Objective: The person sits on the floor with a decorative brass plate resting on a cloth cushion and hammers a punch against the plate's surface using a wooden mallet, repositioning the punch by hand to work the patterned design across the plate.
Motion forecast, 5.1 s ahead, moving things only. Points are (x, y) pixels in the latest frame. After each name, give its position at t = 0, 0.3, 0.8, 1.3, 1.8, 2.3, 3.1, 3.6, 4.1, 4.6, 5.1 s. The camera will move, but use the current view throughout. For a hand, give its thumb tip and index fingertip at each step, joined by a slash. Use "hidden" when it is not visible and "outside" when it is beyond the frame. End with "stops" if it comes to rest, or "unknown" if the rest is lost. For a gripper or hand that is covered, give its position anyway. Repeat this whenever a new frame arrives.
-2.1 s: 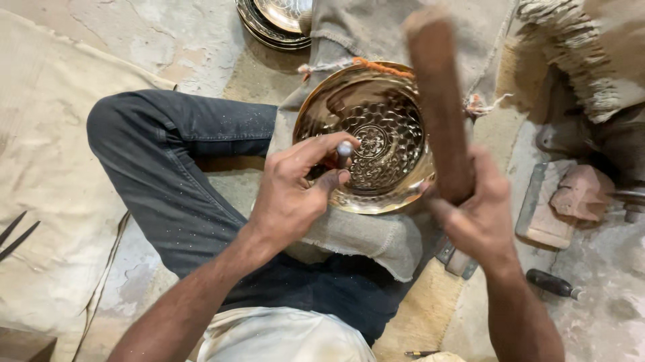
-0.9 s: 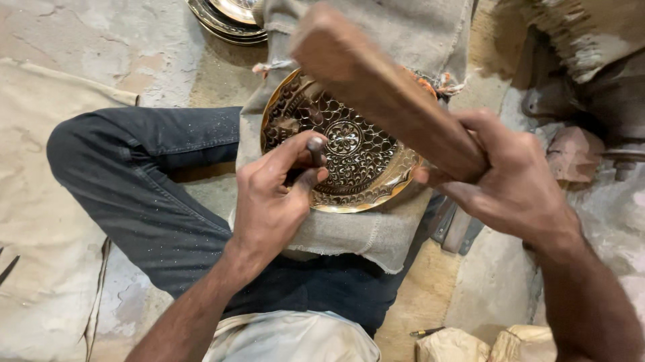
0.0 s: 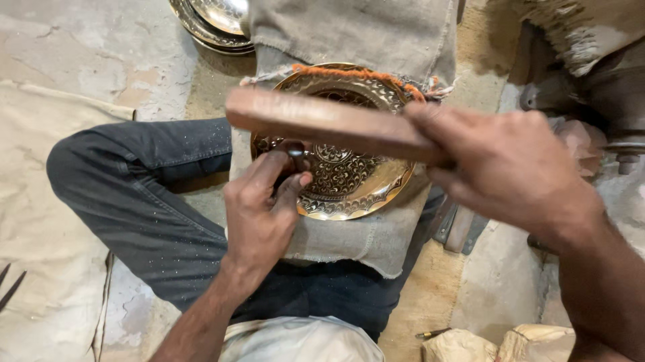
wooden stick mallet: (343, 125) (377, 65) (323, 120) (331, 129) (326, 104) (435, 77) (429, 226) (419, 252) (450, 219) (420, 222) (462, 226)
metal punch: (296, 156) (298, 156) (297, 153) (298, 160) (301, 156) (281, 149) (370, 195) (365, 187) (365, 180) stops
left hand: (300, 174)/(304, 145) (294, 176)/(303, 144) (297, 174)/(300, 155) (302, 173)/(302, 137) (303, 174)/(304, 144) (295, 173)/(303, 142) (349, 192)/(385, 185) (341, 185)/(376, 177) (342, 185)/(374, 166) stops
right hand: (436, 168)/(417, 117) (412, 139)/(422, 86) (423, 174)/(404, 125) (423, 176)/(409, 128) (413, 171)/(408, 109) (422, 140)/(453, 111) (395, 291)/(406, 273) (405, 302)/(408, 286) (432, 278)/(436, 258) (411, 290)/(422, 269) (442, 286)/(448, 259)

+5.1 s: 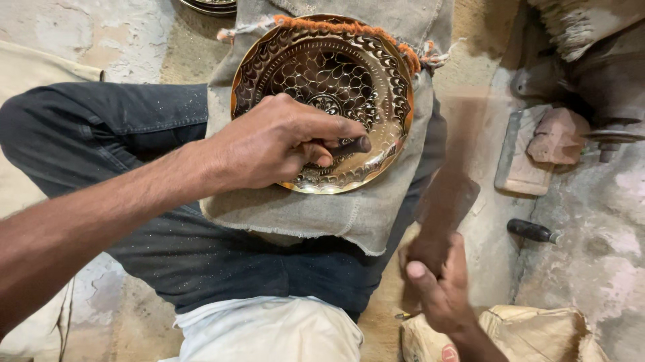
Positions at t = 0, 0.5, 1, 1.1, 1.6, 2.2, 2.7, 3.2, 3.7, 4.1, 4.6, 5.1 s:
wooden stick mallet: (446, 201) (399, 204) (457, 201) (500, 206) (445, 174) (488, 158) (415, 169) (467, 177) (400, 177) (416, 130) (402, 138) (460, 134)
metal punch: (351, 147) (349, 150) (355, 148) (356, 148) (351, 142) (352, 140) (352, 140) (351, 141) (327, 134) (328, 128) (314, 126) (328, 125)
left hand: (325, 151)/(361, 131) (322, 150)/(361, 133) (327, 150)/(366, 132) (325, 149)/(367, 131) (329, 145)/(362, 122) (321, 139)/(362, 119) (320, 141)/(363, 121) (327, 145)/(361, 122) (318, 139)/(347, 122) (309, 144)/(332, 111) (302, 135)/(339, 109) (307, 138)/(336, 110)
right hand: (422, 262)/(429, 236) (389, 270)/(401, 253) (429, 265)/(432, 243) (417, 264)/(409, 248) (418, 248)/(426, 236) (426, 247)/(437, 212) (411, 245)/(421, 226) (412, 247)/(419, 229) (408, 247)/(428, 211) (405, 210)/(430, 179) (423, 202)/(440, 165) (423, 205)/(443, 179)

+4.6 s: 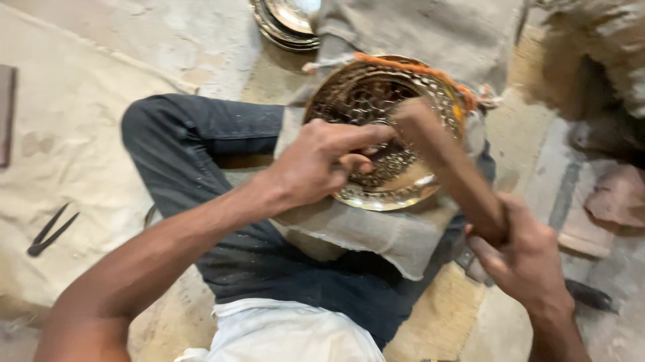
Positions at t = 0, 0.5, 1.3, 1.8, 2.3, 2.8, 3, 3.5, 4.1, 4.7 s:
wooden stick mallet: (451, 171) (512, 173) (448, 187) (461, 190) (494, 216) (438, 268) (445, 267) (434, 255) (473, 266) (470, 274)
metal punch: (375, 147) (387, 148) (376, 145) (387, 152) (389, 161) (385, 167) stops
left hand: (362, 154)/(400, 134) (366, 158)/(397, 136) (355, 157)/(396, 133) (349, 157)/(392, 135) (362, 159)/(398, 146) (363, 163)/(405, 156) (360, 168)/(398, 162) stops
right hand: (467, 236)/(488, 201) (467, 237)/(491, 214) (457, 250)/(482, 223) (450, 251)/(481, 226) (435, 269)/(465, 261) (401, 314)/(422, 286) (401, 310)/(418, 284) (405, 307)/(422, 280) (413, 305)/(428, 281) (394, 305)/(392, 291)

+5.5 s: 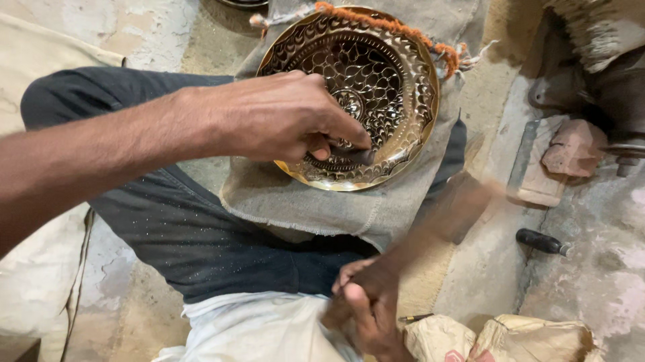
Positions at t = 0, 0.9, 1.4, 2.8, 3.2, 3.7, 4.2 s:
wooden stick mallet: (415, 246) (501, 153) (450, 108) (367, 94) (370, 93) (408, 74) (380, 85)
metal punch: (354, 155) (338, 116) (351, 126) (327, 121) (328, 119) stops
left hand: (327, 150)/(372, 140) (329, 137)/(346, 104) (325, 136)/(353, 122) (312, 132)/(329, 103) (314, 132)/(334, 103) (314, 134)/(335, 98) (324, 134)/(336, 100)
right hand: (354, 289)/(358, 278) (427, 224)/(450, 200) (441, 185)/(460, 151) (456, 153)/(459, 96) (455, 151)/(458, 95) (450, 152)/(448, 104) (448, 147)/(458, 97)

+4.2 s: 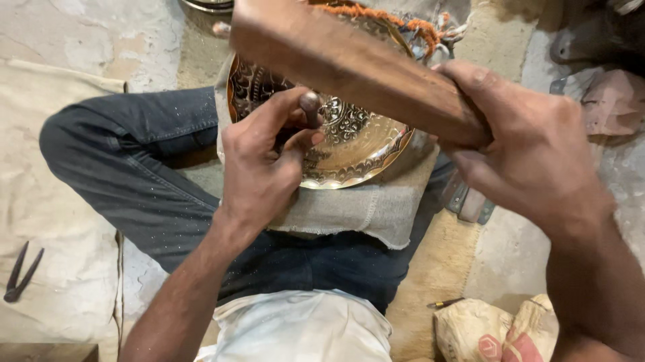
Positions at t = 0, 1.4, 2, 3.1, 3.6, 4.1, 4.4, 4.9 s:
wooden stick mallet: (361, 70) (333, 36) (336, 47) (535, 93) (415, 88) (505, 69) (423, 100) (502, 136)
metal punch: (311, 110) (298, 104) (299, 105) (350, 116) (350, 112) (351, 113) (339, 111) (355, 89)
left hand: (310, 130)/(315, 94) (296, 127)/(306, 102) (299, 127)/(307, 96) (328, 131)/(355, 98) (329, 129)/(346, 97) (329, 120)/(354, 93) (322, 124)/(353, 91) (339, 112)/(374, 88)
right hand: (445, 126)/(447, 70) (449, 96)/(439, 40) (467, 123)/(438, 57) (443, 155)/(474, 115) (442, 162)/(475, 124) (454, 158)/(479, 116) (460, 165)/(479, 123) (438, 221)/(480, 180)

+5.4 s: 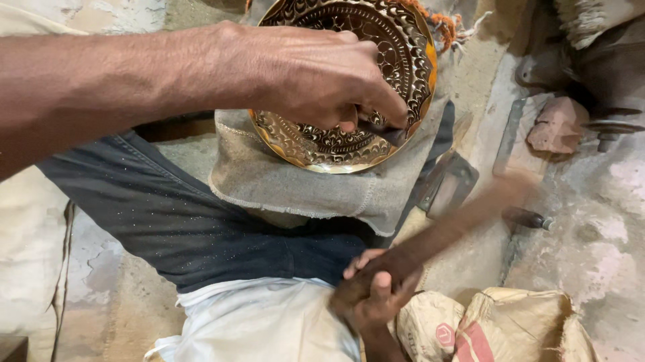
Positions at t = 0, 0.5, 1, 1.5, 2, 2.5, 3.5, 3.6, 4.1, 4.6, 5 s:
wooden stick mallet: (433, 241) (445, 239) (400, 206) (399, 205) (423, 228) (402, 204) (409, 201) (447, 233) (402, 201) (447, 229) (397, 196)
metal punch: (383, 132) (379, 122) (379, 124) (376, 125) (379, 126) (373, 111) (368, 110) stops
left hand: (356, 124)/(412, 124) (349, 118)/(398, 112) (346, 119)/(403, 114) (352, 120)/(402, 117) (352, 120)/(399, 117) (339, 104)/(391, 99) (333, 102)/(384, 100) (333, 103)/(384, 103) (334, 104)/(390, 101) (339, 106)/(390, 101) (342, 107)/(390, 102)
right hand: (392, 279)/(408, 253) (389, 276)/(399, 243) (366, 253)/(378, 240) (359, 249)/(374, 239) (369, 259)/(379, 238) (367, 250)/(374, 237) (365, 250)/(373, 233) (374, 257)/(382, 236) (362, 249)/(373, 235) (374, 256)/(373, 234) (359, 252)/(370, 239)

